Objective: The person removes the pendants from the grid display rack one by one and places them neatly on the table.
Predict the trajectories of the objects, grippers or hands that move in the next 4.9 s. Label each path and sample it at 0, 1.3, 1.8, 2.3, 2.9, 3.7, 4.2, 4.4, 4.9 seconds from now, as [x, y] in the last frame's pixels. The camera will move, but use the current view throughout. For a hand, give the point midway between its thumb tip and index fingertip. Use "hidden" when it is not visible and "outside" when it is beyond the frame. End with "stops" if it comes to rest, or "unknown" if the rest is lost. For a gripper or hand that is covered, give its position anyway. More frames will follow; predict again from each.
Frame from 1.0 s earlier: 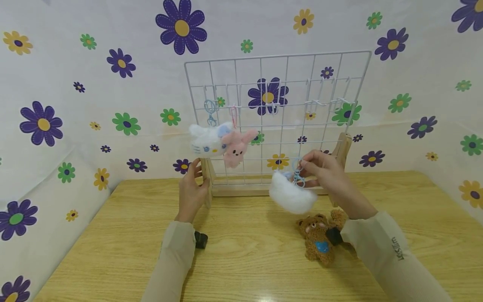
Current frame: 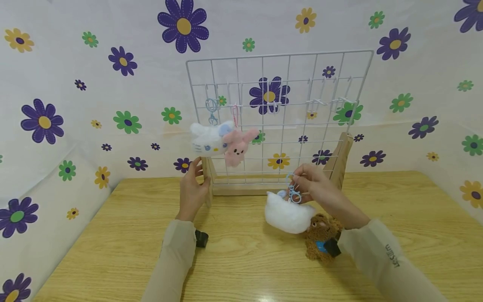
white cat plush keychain: [288, 215] [287, 235] [286, 237] [283, 234] stops
right hand: [292, 178] [284, 196] [282, 199] [281, 205] [283, 177] [272, 146] [268, 135] [265, 131] [259, 126]

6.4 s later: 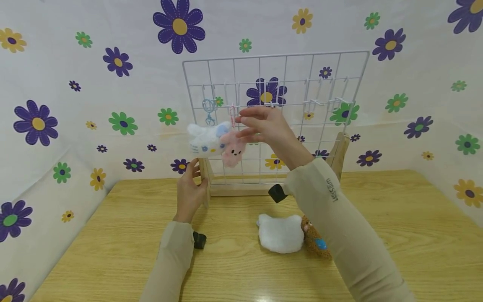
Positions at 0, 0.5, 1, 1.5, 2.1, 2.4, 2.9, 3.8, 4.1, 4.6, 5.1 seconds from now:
pink bunny plush keychain: [234, 148] [232, 149] [230, 149] [230, 153] [236, 168] [238, 174] [242, 182] [249, 193] [252, 196] [252, 205] [251, 211]
right hand: [242, 117] [237, 118] [235, 117] [236, 120] [240, 138] [243, 145] [246, 153] [252, 167] [253, 171] [254, 179] [251, 185]

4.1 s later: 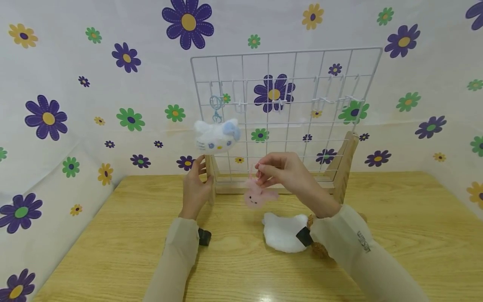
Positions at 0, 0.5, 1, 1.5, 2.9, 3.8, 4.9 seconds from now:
pink bunny plush keychain: [258, 195] [259, 203] [258, 209] [254, 221] [254, 238] [257, 235] [254, 240]
right hand: [259, 169] [261, 177] [258, 184] [255, 195] [254, 202] [261, 205] [258, 160]

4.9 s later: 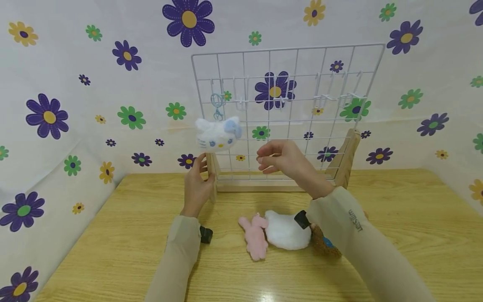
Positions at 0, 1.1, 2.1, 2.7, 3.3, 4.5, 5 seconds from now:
white cat plush keychain with blue bow: [218, 133] [218, 133] [218, 133] [218, 133] [214, 135] [213, 138] [214, 146]
right hand: [260, 158] [248, 129] [235, 116] [228, 112] [222, 109] [218, 103] [218, 109]

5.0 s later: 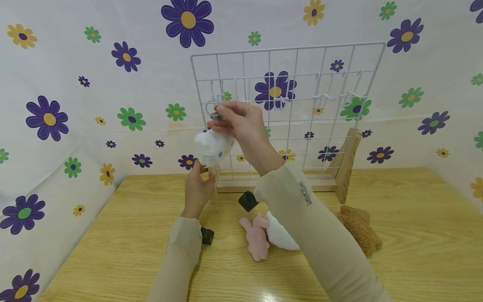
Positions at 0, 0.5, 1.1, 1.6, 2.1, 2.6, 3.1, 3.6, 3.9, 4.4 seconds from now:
white cat plush keychain with blue bow: [214, 147] [217, 162] [227, 172] [229, 178] [234, 184] [238, 187] [239, 191] [236, 200] [233, 206] [231, 215]
right hand: [218, 109] [218, 127] [225, 137] [228, 142] [232, 148] [237, 151] [239, 156] [236, 163] [232, 170] [229, 178]

